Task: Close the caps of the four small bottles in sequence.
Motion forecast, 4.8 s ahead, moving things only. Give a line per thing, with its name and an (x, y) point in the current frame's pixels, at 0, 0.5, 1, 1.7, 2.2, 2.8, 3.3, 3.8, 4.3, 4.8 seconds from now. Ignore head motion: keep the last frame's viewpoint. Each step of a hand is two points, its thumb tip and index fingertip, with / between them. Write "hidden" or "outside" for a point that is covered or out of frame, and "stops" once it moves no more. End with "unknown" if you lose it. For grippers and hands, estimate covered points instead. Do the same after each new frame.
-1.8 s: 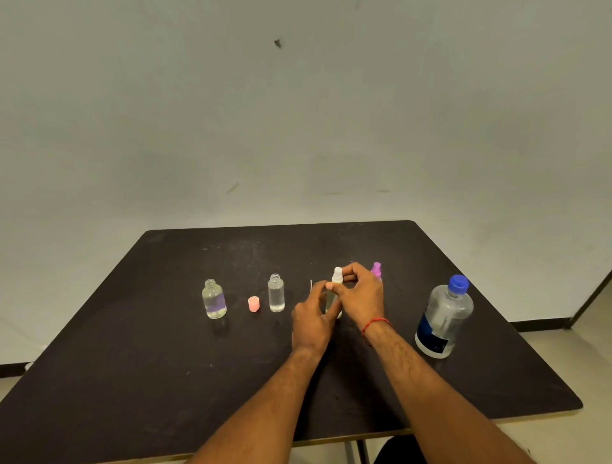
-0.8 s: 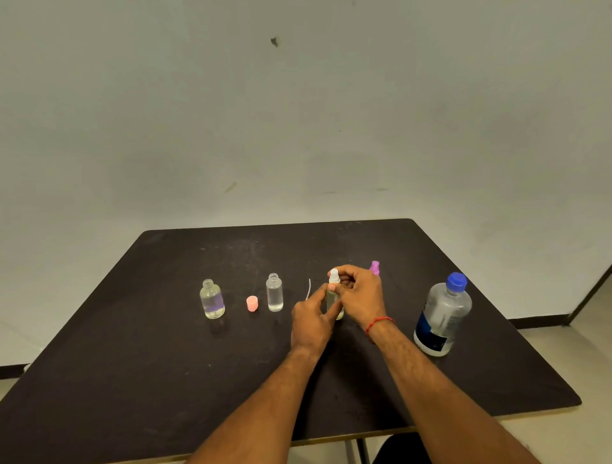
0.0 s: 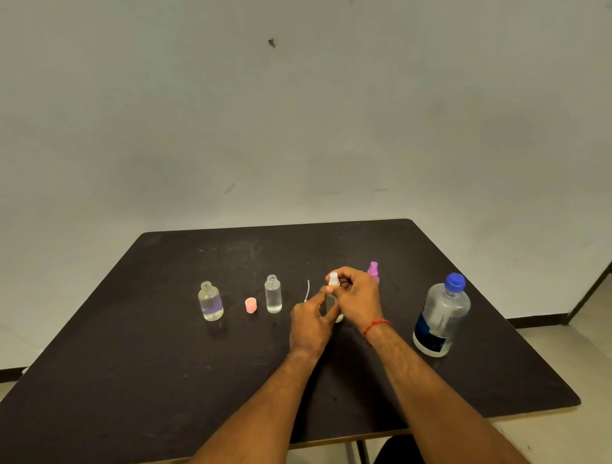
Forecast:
white spray cap: (334, 279) (333, 280) (334, 275) (332, 266) stops
small yellowish bottle: (333, 304) (335, 304) (329, 298) (328, 288) (310, 287) stops
pink spray cap with tube: (307, 292) (307, 292) (307, 292) (307, 292) (307, 292) (309, 300) (320, 269) (313, 267) (288, 276) (287, 273)
left hand: (340, 301)/(334, 291) (339, 300)/(337, 298) (337, 299)/(336, 287) (327, 295)/(321, 281) (274, 299)/(267, 306) (283, 295)/(276, 288) (291, 297)/(284, 283) (293, 297)/(285, 284) stops
right hand: (328, 290)/(327, 277) (330, 292)/(326, 276) (329, 285)/(329, 270) (328, 275)/(334, 259) (317, 300)/(325, 294) (308, 301)/(313, 295) (327, 272)/(318, 260) (320, 269)/(310, 259) (293, 282)/(288, 277) (273, 274)/(292, 257)

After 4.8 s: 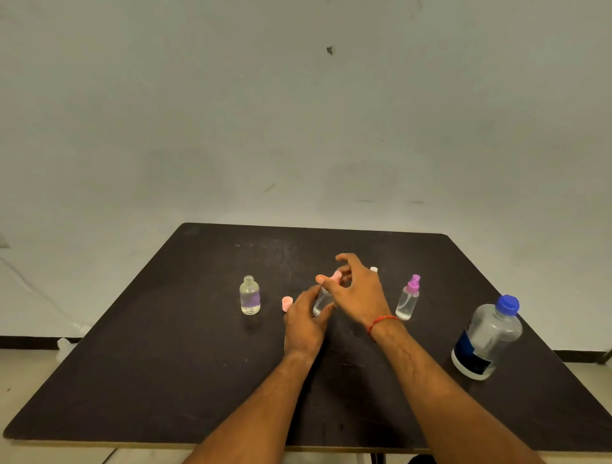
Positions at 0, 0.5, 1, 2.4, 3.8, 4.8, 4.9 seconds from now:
left hand: (333, 302)/(329, 288) (331, 303)/(330, 292) (333, 301)/(332, 293) (333, 301)/(329, 288) (327, 303)/(317, 287) (254, 304)/(229, 286) (257, 301)/(232, 283)
right hand: (317, 276)/(335, 261) (320, 286)/(336, 262) (329, 287)/(341, 263) (326, 286)/(326, 270) (323, 277)/(325, 270) (282, 308)/(289, 302) (283, 305)/(289, 300)

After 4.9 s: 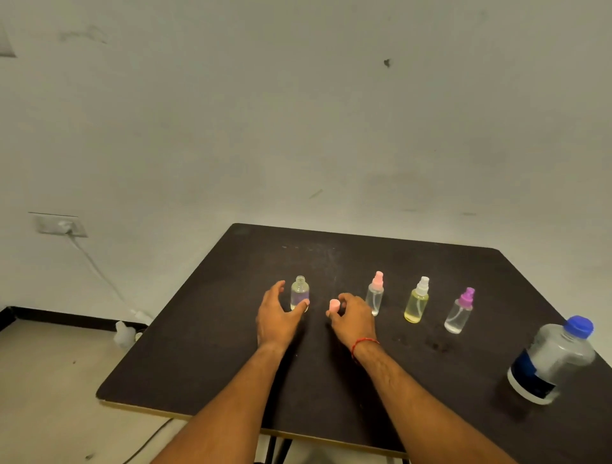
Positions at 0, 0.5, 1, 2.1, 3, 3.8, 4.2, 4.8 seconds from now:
pink screw cap: (335, 306) (321, 286) (318, 280) stops
small bottle with purple label: (300, 294) (303, 295) (307, 297) (308, 299) stops
left hand: (306, 301)/(282, 282) (312, 301)/(301, 288) (318, 303)/(309, 290) (319, 305)/(309, 287) (320, 306)/(310, 289) (320, 306)/(311, 289) (322, 306)/(312, 289) (320, 306)/(317, 293)
right hand: (330, 307)/(336, 303) (319, 289)/(320, 283) (324, 288)/(314, 271) (311, 284)/(311, 263) (308, 285)/(316, 262) (315, 287)/(308, 269) (313, 287)/(309, 269) (315, 288)/(310, 277)

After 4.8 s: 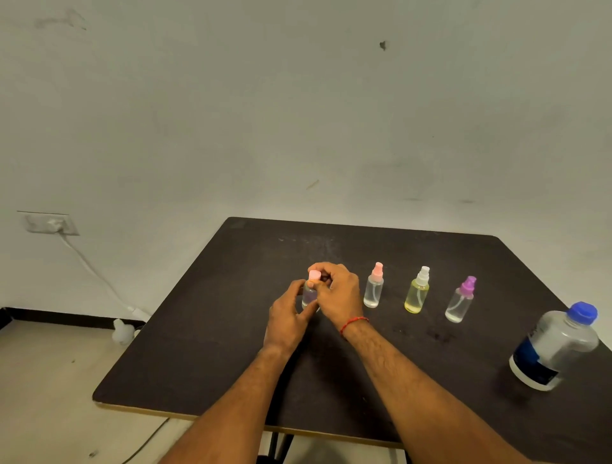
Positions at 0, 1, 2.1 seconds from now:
pink screw cap: (314, 276) (336, 271) (330, 270)
small bottle with purple label: (309, 296) (335, 289) (330, 288)
left hand: (320, 300)/(316, 286) (340, 293)/(330, 279) (336, 297)/(318, 280)
right hand: (314, 282)/(309, 271) (377, 311)/(382, 297) (399, 318)/(405, 304)

